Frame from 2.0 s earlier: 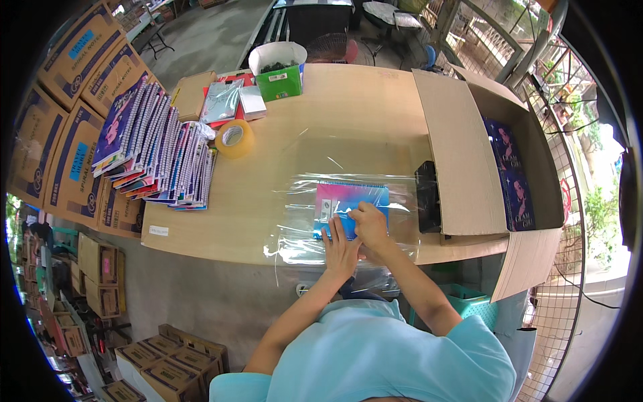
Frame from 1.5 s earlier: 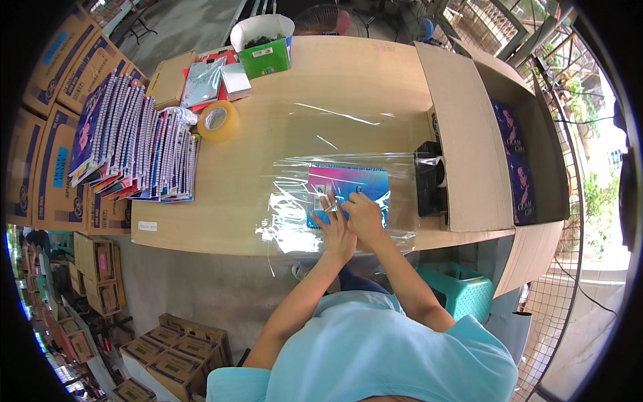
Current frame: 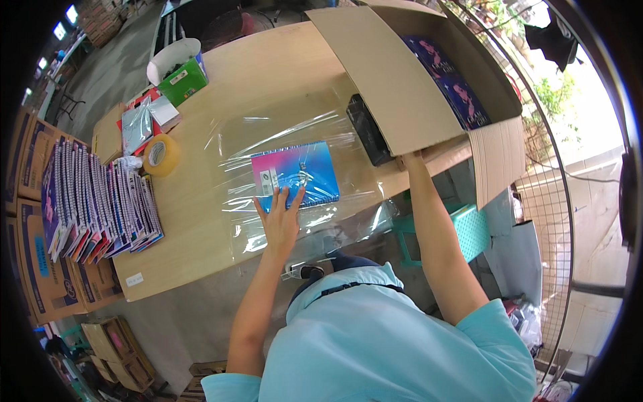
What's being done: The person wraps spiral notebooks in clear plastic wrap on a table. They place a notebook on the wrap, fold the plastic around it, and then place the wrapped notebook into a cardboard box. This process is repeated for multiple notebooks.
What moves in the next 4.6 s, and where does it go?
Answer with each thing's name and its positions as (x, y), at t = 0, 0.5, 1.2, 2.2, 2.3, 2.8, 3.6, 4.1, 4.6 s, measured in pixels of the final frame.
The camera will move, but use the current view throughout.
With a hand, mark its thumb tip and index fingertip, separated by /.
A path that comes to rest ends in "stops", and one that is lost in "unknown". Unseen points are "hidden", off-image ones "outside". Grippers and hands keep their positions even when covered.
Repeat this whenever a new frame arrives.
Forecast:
stack of spiral notebooks: (295, 177) (296, 177) (296, 178) (294, 171) (290, 180) (298, 190) (284, 182) (281, 187) (295, 185)
clear plastic sheet: (295, 182) (296, 181) (294, 181) (293, 169) (289, 177) (297, 187) (281, 179) (279, 181) (294, 183)
left hand: (292, 211)/(302, 189) (292, 211)/(302, 189) (292, 219)/(304, 193) (306, 211)/(261, 200) (294, 211)/(250, 196) (299, 217)/(256, 190) (270, 205)/(258, 203) (279, 213)/(267, 203) (296, 240)/(289, 193)
right hand: (397, 123)/(400, 118) (398, 162)/(397, 165) (295, 195)/(300, 180) (305, 177)/(309, 136) (311, 187)/(312, 148) (316, 200)/(315, 163) (315, 177)/(317, 161) (316, 191)/(304, 175) (333, 160)/(327, 156)

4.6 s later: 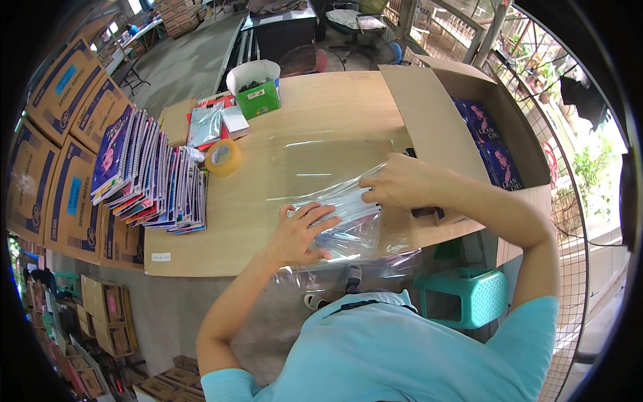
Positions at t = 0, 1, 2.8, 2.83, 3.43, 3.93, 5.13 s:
left hand: (335, 260)/(338, 220) (337, 258)/(345, 220) (339, 239)/(346, 209) (343, 234)/(345, 201) (338, 233)/(319, 214) (331, 224)/(301, 189) (330, 221)/(321, 217)
right hand: (383, 199)/(379, 195) (337, 200)/(335, 159) (348, 198)/(362, 186) (355, 197)/(367, 188) (360, 212)/(365, 203) (356, 203)/(363, 196) (356, 205)/(359, 197)

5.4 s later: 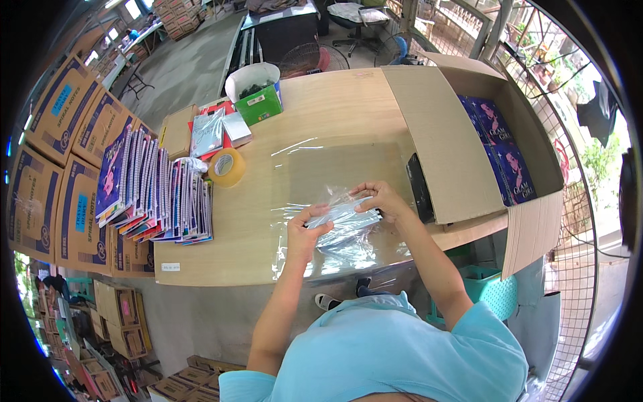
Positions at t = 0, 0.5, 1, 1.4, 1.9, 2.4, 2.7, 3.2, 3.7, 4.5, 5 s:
stack of spiral notebooks: (344, 222) (344, 214) (342, 206) (342, 206) (357, 204) (343, 207) (342, 206) (317, 197) (331, 219) stops
clear plastic sheet: (344, 220) (344, 218) (342, 209) (342, 208) (357, 208) (344, 211) (342, 209) (320, 193) (331, 219) stops
left hand: (331, 225)/(326, 216) (327, 218)/(326, 217) (328, 215)/(328, 210) (336, 221)/(330, 191) (341, 214)/(335, 189) (338, 218)/(330, 192) (340, 219)/(329, 193) (283, 225)/(279, 208) (339, 210)/(319, 177) (339, 231)/(304, 207) (315, 242)/(310, 229)
right hand: (358, 213)/(351, 189) (366, 250)/(361, 247) (352, 225)/(340, 219) (370, 229)/(361, 213) (444, 186)/(454, 178) (411, 223)/(408, 225) (343, 215)/(349, 227) (333, 225)/(327, 204) (338, 236)/(331, 207) (349, 240)/(364, 198) (359, 235)/(360, 230)

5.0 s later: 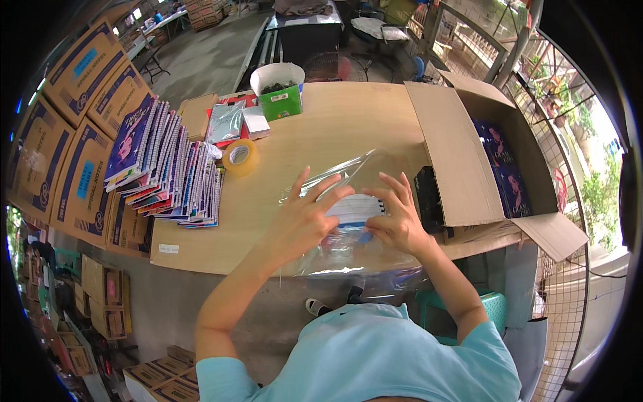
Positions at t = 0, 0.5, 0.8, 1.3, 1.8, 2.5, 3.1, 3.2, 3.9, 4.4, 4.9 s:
stack of spiral notebooks: (352, 213) (348, 219) (349, 222) (352, 224) (341, 221) (351, 224) (351, 228) (343, 222) (352, 225) (350, 228) (349, 230)
clear plastic sheet: (350, 213) (348, 217) (349, 219) (350, 222) (341, 221) (351, 224) (352, 230) (344, 224) (353, 229) stops
left hand: (329, 234)/(327, 220) (352, 258)/(331, 223) (336, 265)/(338, 226) (317, 267)/(352, 232) (334, 276)/(353, 239) (327, 261)/(342, 231) (324, 256)/(336, 222) (308, 236)/(335, 216) (321, 257)/(342, 229) (338, 249)/(349, 227) (344, 173)/(327, 134)
right hand: (371, 232)/(373, 227) (382, 235)/(379, 223) (388, 209)/(365, 203) (361, 215)/(361, 211) (345, 218)/(354, 165) (377, 182)/(383, 179) (442, 192)/(448, 186) (441, 201)/(446, 197) (402, 206)/(397, 214) (350, 219)/(364, 206) (363, 250)/(378, 209)

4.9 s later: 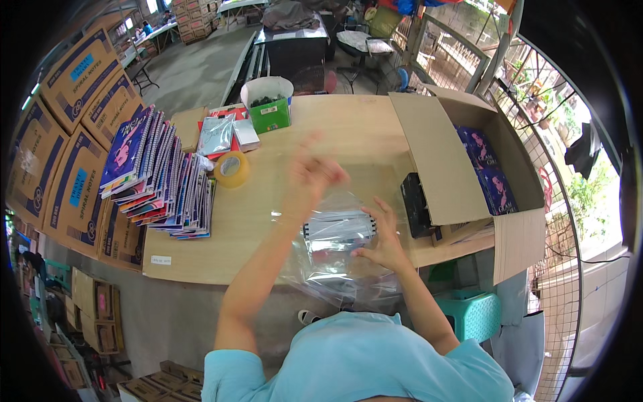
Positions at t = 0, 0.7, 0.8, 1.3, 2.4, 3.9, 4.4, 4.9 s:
clear plastic sheet: (339, 234) (339, 227) (336, 227) (337, 235) (339, 219) (337, 237) (345, 232) (343, 232)
left hand: (333, 177)/(315, 143) (320, 265)/(336, 229) (314, 266)/(336, 230) (310, 275)/(339, 240) (337, 228)/(332, 227) (325, 239)/(331, 214) (333, 243)/(335, 212) (331, 241)/(334, 210)
right hand: (353, 253)/(365, 213) (373, 207)/(359, 205) (362, 212)/(355, 210) (334, 233)/(325, 219) (352, 227)/(376, 185) (346, 254)/(338, 251) (428, 213)/(439, 202) (428, 236)/(428, 236)

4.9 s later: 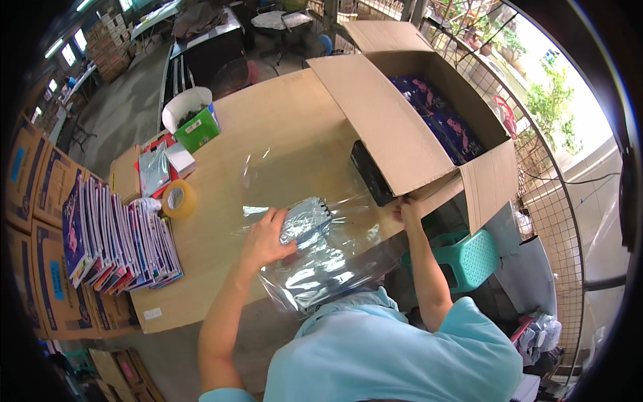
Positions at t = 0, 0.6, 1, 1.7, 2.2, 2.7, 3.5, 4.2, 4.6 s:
stack of spiral notebooks: (304, 227) (304, 229) (317, 258) (441, 76) (424, 102) (423, 87) stops
clear plastic sheet: (304, 229) (305, 231) (317, 258) (441, 76) (424, 102) (423, 87) stops
clear plastic sheet: hidden (291, 219) (304, 202) (283, 211) (281, 217) (298, 215) (303, 245) (285, 231) (288, 232)
left hand: (294, 243)/(287, 210) (302, 247)/(286, 216) (278, 249)/(276, 238) (282, 275)/(275, 243) (291, 281)/(287, 259) (303, 272)/(294, 243) (313, 279)/(294, 247) (267, 304)/(253, 275) (285, 303)/(262, 271)
right hand: (398, 199)/(397, 199) (330, 232)/(335, 237) (329, 266)/(326, 225) (454, 77)/(451, 53) (420, 127)/(414, 97) (366, 44)/(360, 32) (338, 274)/(318, 244) (381, 243)/(367, 234) (309, 262)/(290, 244)

